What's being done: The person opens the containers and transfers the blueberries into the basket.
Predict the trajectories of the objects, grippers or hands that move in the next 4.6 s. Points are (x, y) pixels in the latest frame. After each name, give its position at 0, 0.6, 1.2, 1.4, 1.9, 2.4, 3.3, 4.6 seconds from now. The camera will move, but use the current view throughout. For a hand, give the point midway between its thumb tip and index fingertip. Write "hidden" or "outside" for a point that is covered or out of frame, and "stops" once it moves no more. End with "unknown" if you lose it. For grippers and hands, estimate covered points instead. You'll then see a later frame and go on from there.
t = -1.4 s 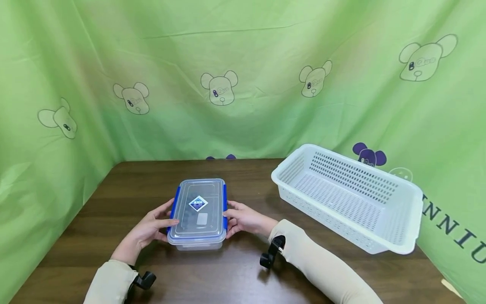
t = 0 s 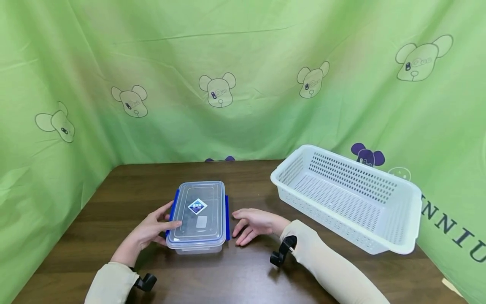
clear plastic lid with blue diamond label: (197, 213) (198, 213) (201, 215) (201, 216) (202, 216) (203, 217) (203, 217) (141, 227)
left hand: (190, 212) (186, 210) (189, 211) (189, 212) (191, 213) (190, 220) (189, 223) (117, 233)
right hand: (244, 215) (234, 210) (236, 213) (236, 213) (237, 214) (238, 214) (242, 216) (186, 226)

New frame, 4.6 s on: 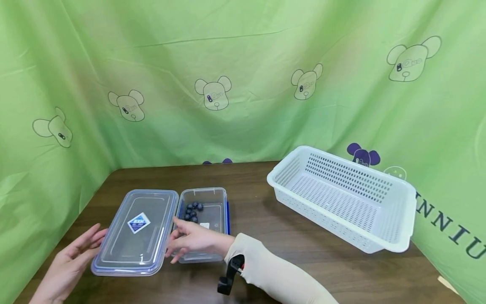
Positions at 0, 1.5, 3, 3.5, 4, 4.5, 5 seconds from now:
clear plastic lid with blue diamond label: (138, 231) (114, 270) stops
left hand: (113, 237) (100, 256) (185, 225) stops
right hand: (183, 229) (159, 268) (212, 198) (213, 204) (212, 206) (212, 207) (209, 201)

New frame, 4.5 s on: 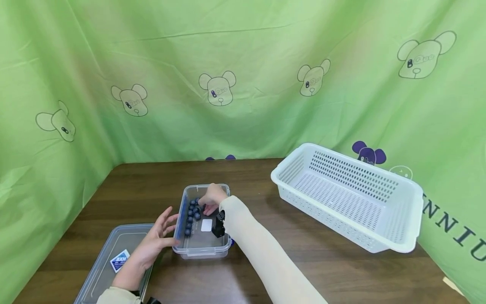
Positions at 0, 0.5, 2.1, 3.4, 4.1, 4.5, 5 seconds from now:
blueberry: (203, 206) (200, 200) (284, 155) hidden (309, 184) stops
right hand: (216, 204) (213, 199) (297, 154) (320, 173) (287, 152) (256, 169) (222, 193)

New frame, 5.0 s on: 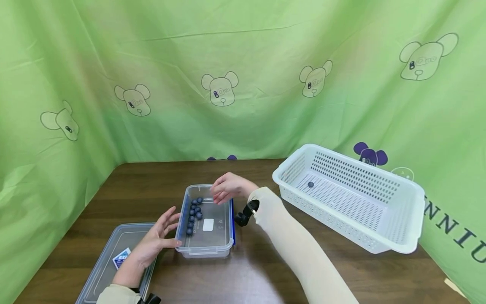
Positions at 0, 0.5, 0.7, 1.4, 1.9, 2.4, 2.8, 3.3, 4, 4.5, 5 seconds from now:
blueberry: (199, 215) (199, 215) (199, 215) (201, 216) (202, 214) (202, 205) (218, 189) (242, 177) (280, 167) (301, 173) (312, 188)
right hand: (224, 193) (212, 211) (212, 214) (214, 214) (214, 213) (214, 205) (230, 190) (255, 176) (294, 166) (316, 173) (323, 187)

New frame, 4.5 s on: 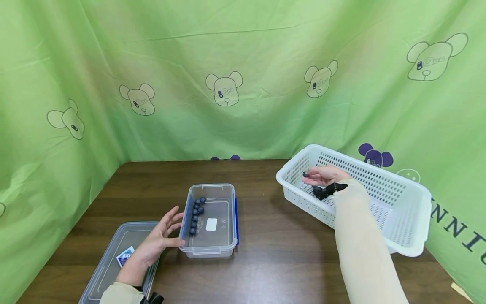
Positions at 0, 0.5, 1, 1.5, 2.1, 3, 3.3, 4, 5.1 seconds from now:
blueberry: (305, 174) (316, 189) hidden hidden hidden (318, 190) stops
right hand: (320, 174) (327, 188) (326, 187) (314, 165) (285, 166) (230, 189) (219, 199) (214, 208) (216, 211)

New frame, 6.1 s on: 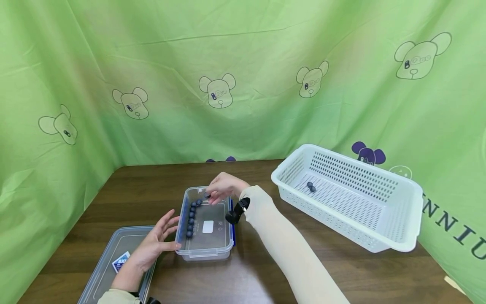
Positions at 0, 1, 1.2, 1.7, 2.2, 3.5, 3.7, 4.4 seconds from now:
blueberry: (207, 195) (261, 164) (273, 163) (300, 169) (307, 184) (311, 193) stops
right hand: (219, 194) (273, 162) (285, 161) (313, 167) (319, 183) (297, 154) (286, 152) (241, 173)

